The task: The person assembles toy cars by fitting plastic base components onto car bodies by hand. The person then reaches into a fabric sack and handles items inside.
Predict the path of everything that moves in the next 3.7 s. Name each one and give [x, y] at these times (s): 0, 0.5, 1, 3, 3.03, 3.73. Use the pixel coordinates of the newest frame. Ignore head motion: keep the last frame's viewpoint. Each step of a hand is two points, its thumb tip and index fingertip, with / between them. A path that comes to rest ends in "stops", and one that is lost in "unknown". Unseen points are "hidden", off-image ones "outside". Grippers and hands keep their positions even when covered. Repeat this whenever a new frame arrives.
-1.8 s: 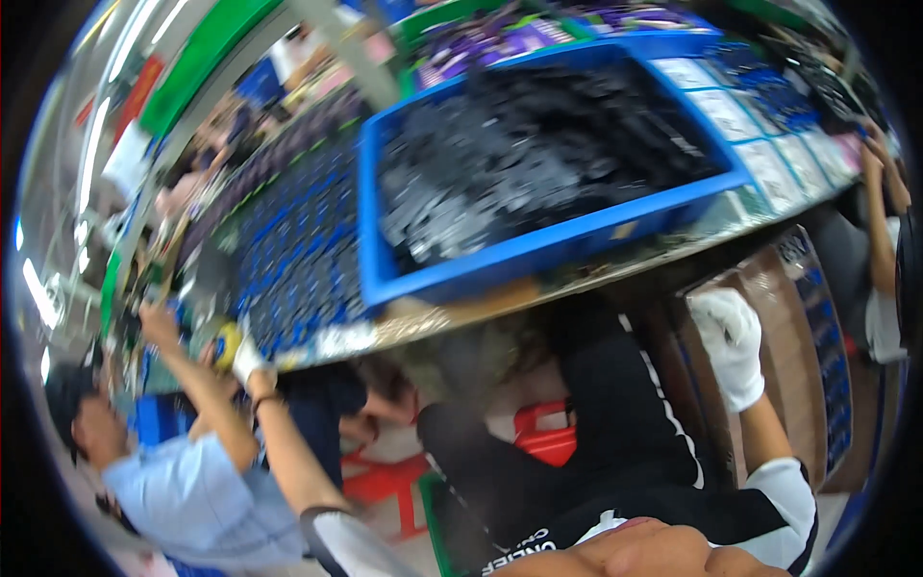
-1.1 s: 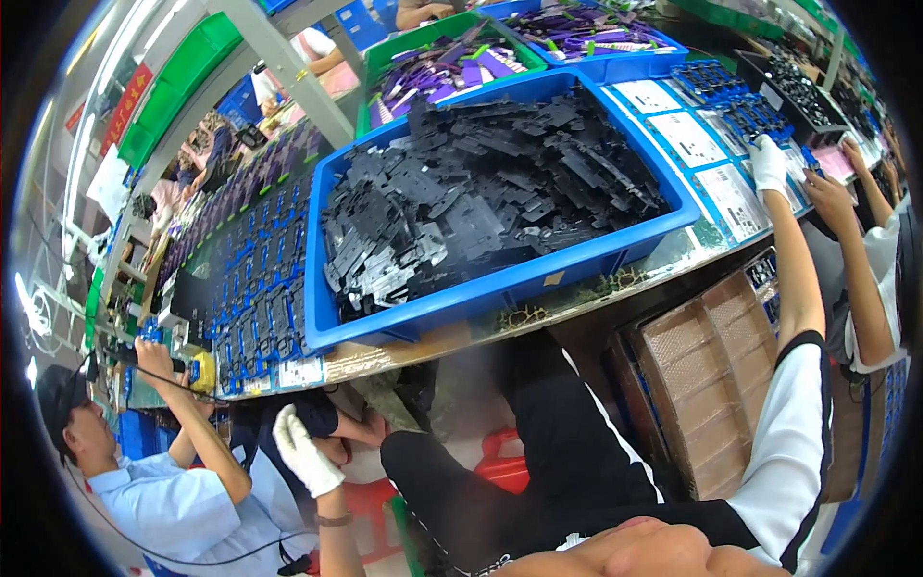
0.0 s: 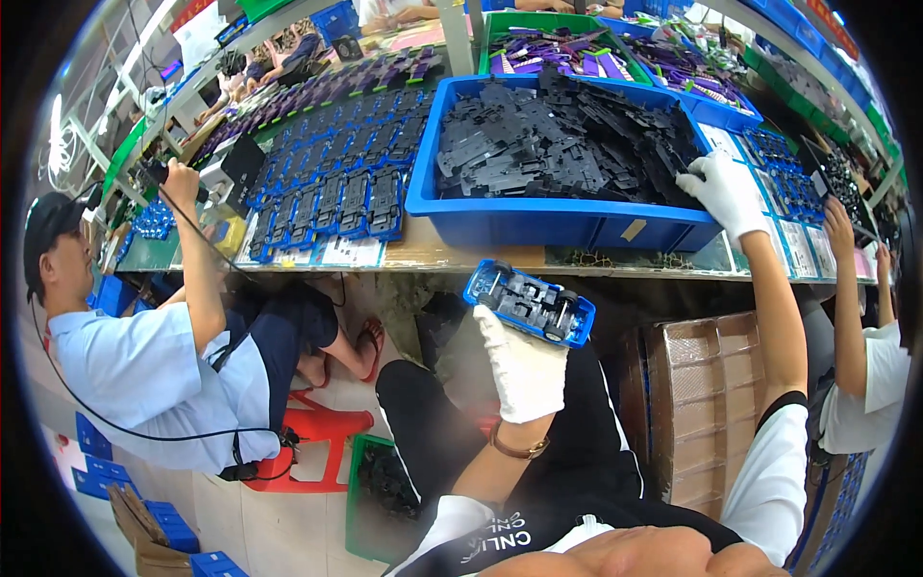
blue toy car body: [529, 303] [531, 331] [544, 354] [514, 326] [513, 326] [497, 335]
black plastic base plate: [689, 173] [686, 150] [622, 239] [508, 315] [508, 315] [500, 334]
left hand: [472, 313]/[504, 276] [451, 343]/[507, 295] [447, 355]/[528, 303] [475, 343]/[497, 306] [486, 339]/[496, 306] [473, 333]/[471, 311]
right hand: [694, 175]/[701, 173] [703, 153]/[692, 155] [662, 262]/[645, 255] [541, 365]/[516, 330] [541, 365]/[516, 330] [526, 380]/[536, 325]

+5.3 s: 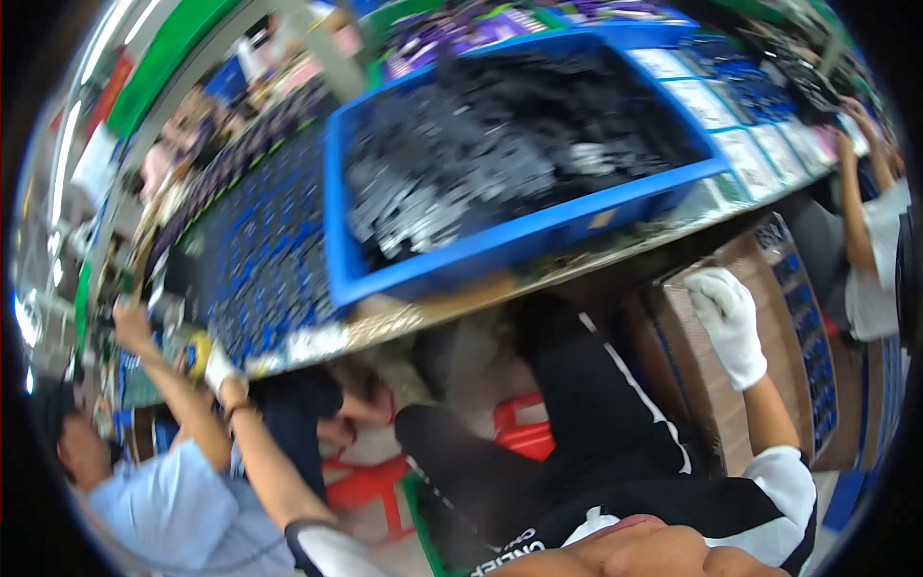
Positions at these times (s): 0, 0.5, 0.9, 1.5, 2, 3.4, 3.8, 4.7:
blue toy car body: [221, 343] [232, 327] [232, 327] [232, 327] [232, 327] [232, 327] [232, 327] hidden
black plastic base plate: [221, 343] [232, 325] [232, 325] [232, 325] [232, 325] [232, 325] [232, 325] hidden
blue toy car body: hidden [768, 115] [781, 99] [507, 341] [509, 378] [528, 379] [516, 375] [513, 357]
black plastic base plate: hidden hidden hidden hidden [650, 88] [541, 363] [523, 364] [515, 349]
left hand: [217, 336]/[209, 332] [240, 364]/[234, 361] [399, 368]/[382, 338] [460, 375]/[480, 317] [453, 405]/[481, 347] [490, 405]/[501, 346] [501, 379]/[491, 349] [512, 379]/[478, 356]
right hand: [702, 297]/[697, 283] [763, 126]/[771, 116] [768, 112]/[772, 108] [614, 219]/[614, 190] [673, 92]/[647, 61] [565, 410]/[555, 365] [568, 403]/[567, 331] [556, 390]/[551, 348]

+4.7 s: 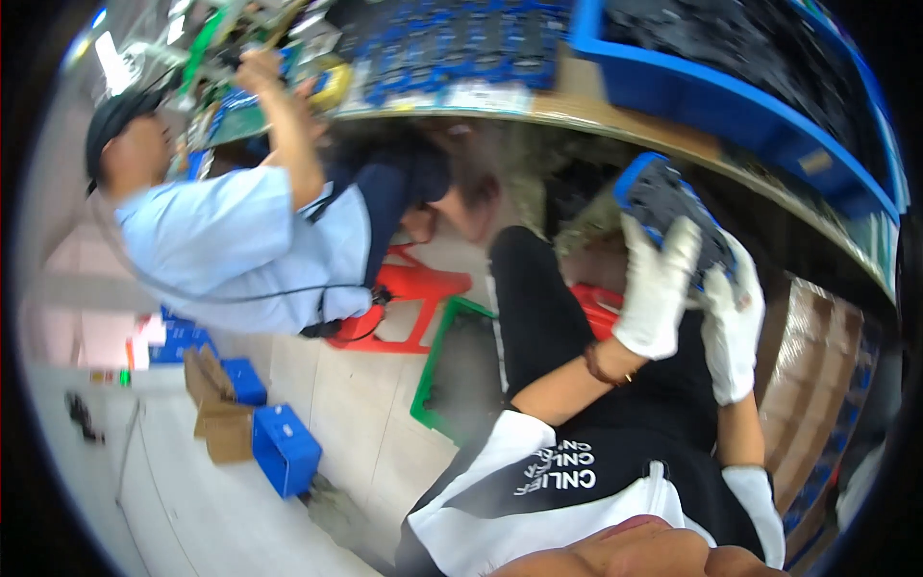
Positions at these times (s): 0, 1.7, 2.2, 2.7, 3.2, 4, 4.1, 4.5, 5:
blue toy car body: [675, 219] [464, 170] [378, 113] [365, 70] [378, 66] [378, 66] [378, 66] [378, 66] hidden
black plastic base plate: [675, 216] [462, 171] [375, 111] [365, 69] [378, 65] [378, 65] [378, 65] [378, 65] hidden
blue toy car body: hidden hidden hidden hidden hidden hidden hidden [790, 197] [703, 231]
left hand: [678, 231]/[646, 196] [453, 180]/[460, 173] [375, 114]/[377, 110] [368, 68]/[368, 76] [355, 82]/[347, 79] [502, 213]/[514, 208] [532, 211]/[544, 206] [746, 195]/[757, 147] [607, 212]/[678, 179]

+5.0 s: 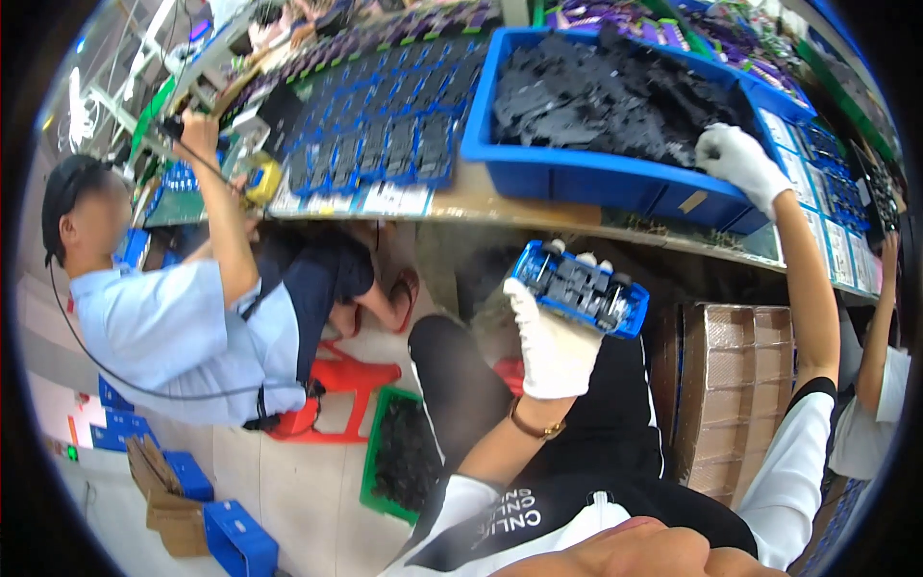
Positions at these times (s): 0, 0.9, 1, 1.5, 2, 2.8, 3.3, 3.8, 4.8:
blue toy car body: [580, 288] [559, 315] [552, 317] [545, 313] [554, 312] [462, 261] [454, 201] [439, 182] [447, 158]
black plastic base plate: [692, 147] [725, 132] [673, 216] [539, 309] [555, 313] [460, 259] [445, 194] [436, 175] [447, 152]
left hand: [491, 291]/[553, 250] [459, 325]/[538, 266] [460, 330]/[541, 267] [518, 329]/[541, 274] [547, 303]/[527, 267] [458, 260]/[439, 235] [443, 178]/[462, 170] [421, 160]/[441, 167] [437, 149]/[417, 162]
right hand: [700, 163]/[700, 153] [728, 175]/[720, 143] [687, 247]/[682, 202] [576, 340]/[561, 302] [591, 336]/[591, 291] [586, 337]/[586, 300] [602, 341]/[594, 327] [597, 352]/[592, 342] [583, 365]/[579, 355]

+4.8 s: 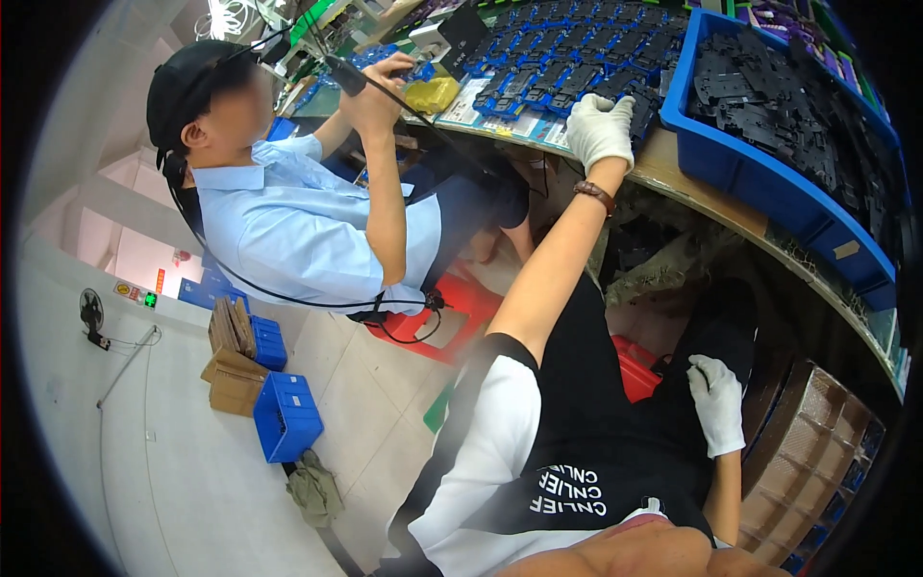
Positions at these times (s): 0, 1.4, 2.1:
left hand: [630, 107]/[607, 113] [676, 360]/[672, 355] [668, 360]/[665, 359]
right hand: [697, 372]/[697, 360] [622, 355]/[639, 347] [615, 353]/[638, 353]

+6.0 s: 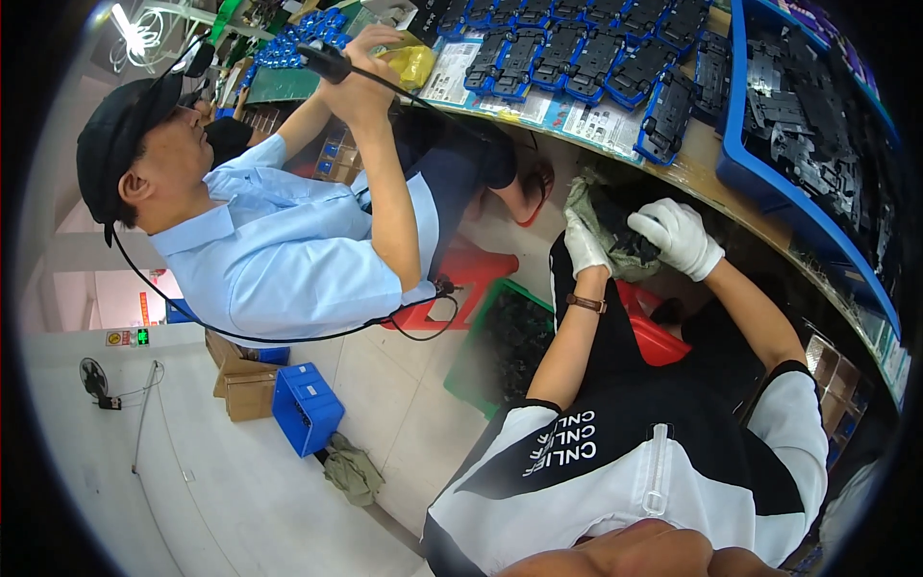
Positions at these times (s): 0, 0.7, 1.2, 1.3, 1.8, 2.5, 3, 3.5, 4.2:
green fabric sack: [613, 231] [626, 241] [645, 237] stops
left hand: [566, 207]/[588, 198] [577, 208]/[597, 197] [574, 218]/[590, 214] [572, 220]/[588, 213] [582, 212]/[582, 206] [594, 210]/[599, 206] [594, 223]/[598, 220] [608, 235]/[611, 230] [597, 237]/[602, 233]
right hand: [653, 232]/[632, 218] [660, 252]/[656, 238] unknown

